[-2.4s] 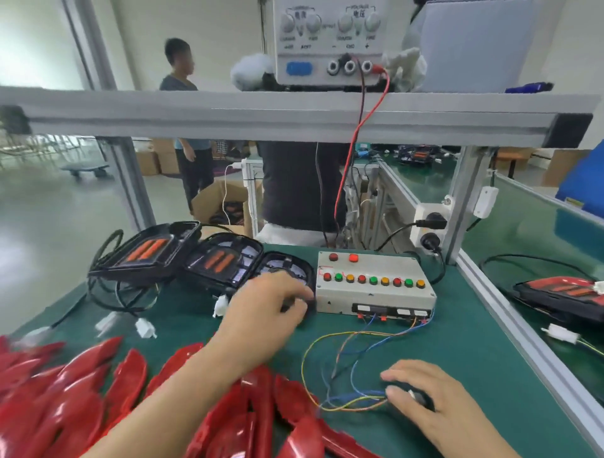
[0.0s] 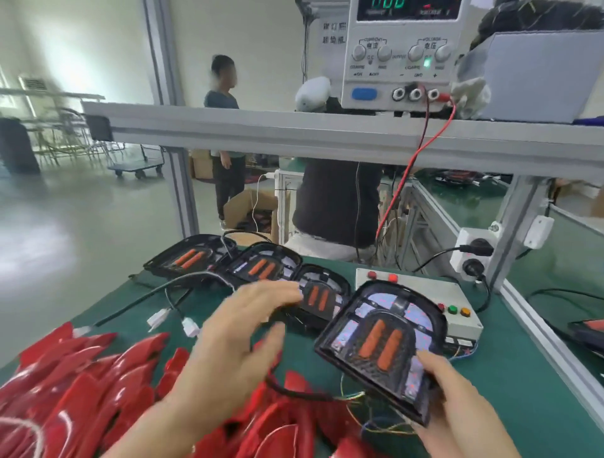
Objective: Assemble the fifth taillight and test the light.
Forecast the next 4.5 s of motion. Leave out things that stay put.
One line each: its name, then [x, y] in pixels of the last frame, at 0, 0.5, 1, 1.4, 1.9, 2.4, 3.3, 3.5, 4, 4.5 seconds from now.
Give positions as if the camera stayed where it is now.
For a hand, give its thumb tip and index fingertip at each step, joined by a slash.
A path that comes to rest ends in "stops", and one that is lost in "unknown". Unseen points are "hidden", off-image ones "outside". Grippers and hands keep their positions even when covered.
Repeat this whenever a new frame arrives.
black taillight housing with cable: hidden [419, 356] [437, 361] [479, 381] [476, 393] [467, 407] [471, 402] [474, 401] [507, 384] [487, 406]
curved red lens cover: outside outside outside outside outside outside outside [360, 451] [439, 348] [528, 368]
left hand: [283, 327]/[305, 295] [174, 311]/[188, 290] [186, 299]/[191, 293] [237, 238]/[241, 232] [230, 278]/[255, 276] outside/[373, 432] outside/[363, 414] outside/[377, 436] [418, 304]/[418, 306] [430, 360]/[419, 363]

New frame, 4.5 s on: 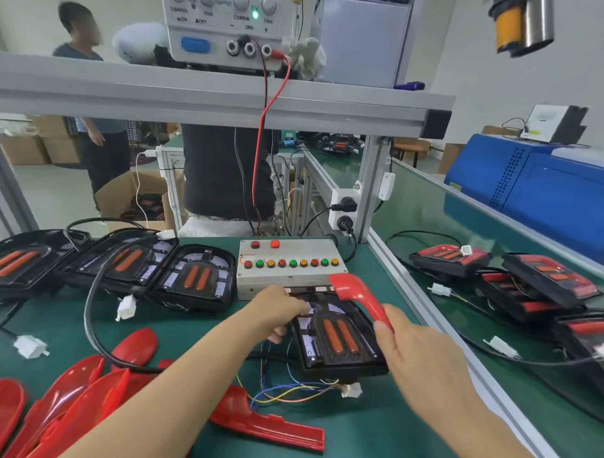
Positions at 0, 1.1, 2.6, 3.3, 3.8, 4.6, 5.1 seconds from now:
black taillight housing with cable: [338, 335] [322, 362] [334, 347] [334, 345] [336, 345] [319, 334] [320, 345]
curved red lens cover: [362, 296] [341, 315] [349, 327] [349, 329] [350, 327] hidden hidden
curved red lens cover: [9, 408] [9, 408] [9, 408] outside [29, 370] [296, 308] [337, 324]
left hand: [304, 310]/[296, 315] [318, 281]/[316, 282] [12, 304]/[25, 293] outside/[24, 384] [17, 295]/[43, 278] [287, 257]/[289, 246] [306, 292]/[315, 303]
right hand: [381, 309]/[375, 300] [354, 351]/[351, 310] [355, 345]/[334, 351] [354, 346]/[334, 353] [353, 341]/[335, 360] [295, 367]/[297, 308] [339, 339]/[334, 308]

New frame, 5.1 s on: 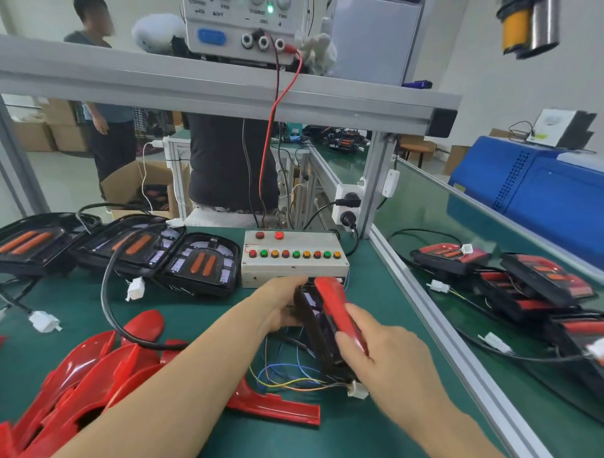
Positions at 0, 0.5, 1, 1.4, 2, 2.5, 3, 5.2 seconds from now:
black taillight housing with cable: [321, 330] [341, 326] [340, 321] [335, 307] [335, 314] [345, 318] [343, 317] [332, 325]
curved red lens cover: hidden [360, 312] [358, 306] [352, 283] [356, 290] [365, 294] [362, 292] [350, 298]
curved red lens cover: [338, 310] [311, 311] [310, 319] [304, 304] [299, 312] [307, 313] [304, 312] [292, 332]
left hand: [309, 281]/[317, 292] [303, 280]/[312, 275] [313, 285]/[303, 266] [300, 266]/[296, 255] [303, 270]/[301, 260] [297, 263]/[303, 265] [291, 252]/[306, 263] [271, 224]/[276, 243]
right hand: [340, 324]/[335, 296] [314, 370]/[325, 334] [298, 372]/[311, 346] [327, 357]/[308, 354] [307, 382]/[300, 368] [318, 400]/[311, 379] [309, 394]/[311, 373] [299, 394]/[308, 388]

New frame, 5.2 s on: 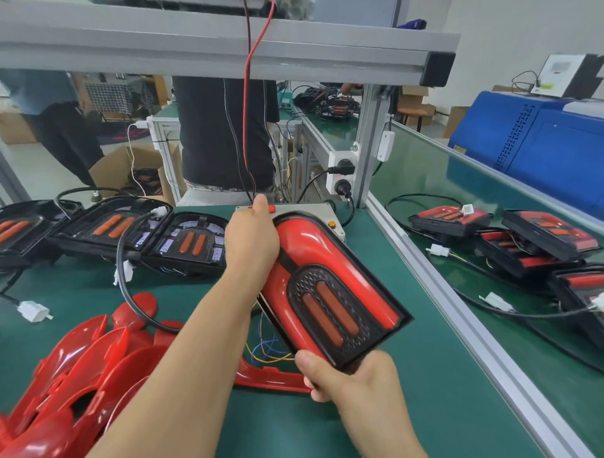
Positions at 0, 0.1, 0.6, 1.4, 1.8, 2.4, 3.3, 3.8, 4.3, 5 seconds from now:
black taillight housing with cable: [323, 295] [325, 290] [336, 270] [336, 265] [331, 277] [356, 290] [342, 310] [373, 295] [488, 216] [398, 274]
curved red lens cover: [343, 266] [345, 261] [360, 245] [364, 239] [358, 253] [397, 274] [378, 291] [393, 276] [504, 197] [420, 263]
curved red lens cover: [282, 304] [283, 300] [299, 266] [295, 260] [292, 273] [315, 277] [311, 272] [347, 258] [453, 196] [368, 266]
left hand: [257, 195]/[264, 216] [256, 188]/[270, 218] [331, 306]/[324, 281] [336, 306]/[334, 294] [326, 311]/[330, 304] [325, 319]/[341, 299] [281, 255]/[289, 307] [332, 236]/[335, 272] [140, 289]/[192, 283] [253, 253]/[274, 244]
right hand: [292, 366]/[303, 359] [297, 359]/[304, 347] [316, 328]/[305, 310] [319, 326]/[315, 314] [319, 329]/[319, 328] [392, 272]/[357, 276] [352, 298]/[330, 284] [422, 295]/[344, 266] [465, 215]/[451, 204] [415, 248]/[406, 264]

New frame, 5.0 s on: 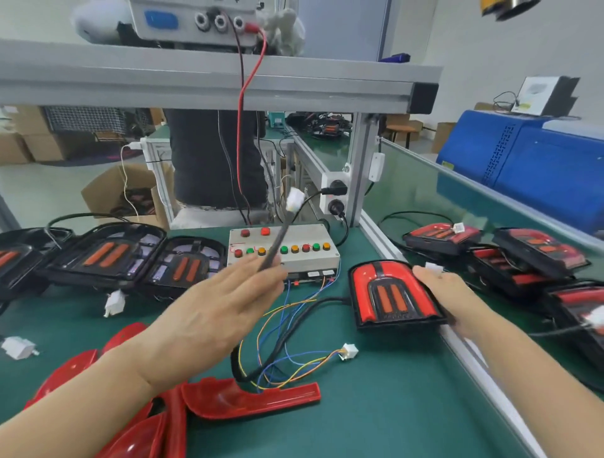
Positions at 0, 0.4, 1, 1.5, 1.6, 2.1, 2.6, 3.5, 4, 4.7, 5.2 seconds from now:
black taillight housing with cable: [394, 296] [384, 300] [389, 300] [389, 300] [389, 300] [389, 300] [389, 300] [381, 299] [373, 295] [387, 296] [385, 296]
curved red lens cover: [415, 286] [405, 292] [401, 293] [401, 293] [401, 293] [401, 293] [401, 293] [406, 284] [402, 288] [416, 287] [415, 285]
curved red lens cover: [364, 288] [357, 291] [367, 292] [367, 292] [367, 292] [367, 292] [367, 292] [352, 289] [347, 280] [360, 280] [358, 280]
white test connector with colored wires: [348, 351] [348, 351] [348, 351] [307, 349] [258, 283] [285, 285] [293, 295] [321, 319] stops
left hand: [248, 285]/[269, 272] [281, 302]/[293, 295] [305, 350]/[321, 348] [293, 339]/[316, 340] [249, 290]/[269, 275] [271, 284]/[283, 282] [286, 291]/[297, 288] [244, 267]/[250, 248] [233, 271]/[240, 246] [323, 260]/[318, 236] [337, 268]/[310, 238]
right hand: [410, 269]/[401, 285] [399, 281]/[391, 290] [373, 202]/[373, 195] [394, 219]/[399, 214] [367, 234]/[367, 226] [299, 293]/[312, 312] [299, 299]/[300, 314] [384, 292]/[375, 292] [414, 275]/[374, 278] [428, 283]/[387, 278] [425, 281]/[385, 277]

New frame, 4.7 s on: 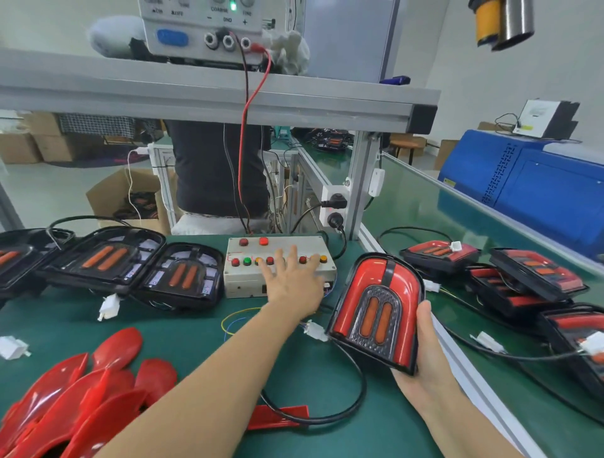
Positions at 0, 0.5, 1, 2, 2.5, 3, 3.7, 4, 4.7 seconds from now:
black taillight housing with cable: [379, 312] [377, 312] [375, 312] [374, 315] [385, 286] [399, 263] [389, 290] [389, 290] [384, 300]
curved red lens cover: [408, 304] [406, 303] [407, 304] [405, 305] [415, 279] [428, 259] [420, 283] [420, 284] [413, 293]
curved red lens cover: [354, 295] [351, 295] [349, 295] [344, 298] [355, 272] [373, 246] [362, 276] [362, 276] [355, 288]
left hand: [319, 272]/[315, 248] [333, 281]/[307, 250] [311, 294]/[310, 255] [299, 295]/[310, 255] [298, 298]/[309, 253] [296, 292]/[309, 253] [297, 281]/[313, 250] [296, 279]/[313, 249] [298, 273]/[315, 250]
right hand: [422, 300]/[382, 293] [419, 298]/[379, 292] [417, 296]/[376, 289] [412, 290]/[367, 293] [426, 266]/[381, 271] [438, 245]/[397, 249] [431, 267]/[390, 272] [432, 267]/[392, 272] [418, 278]/[382, 284]

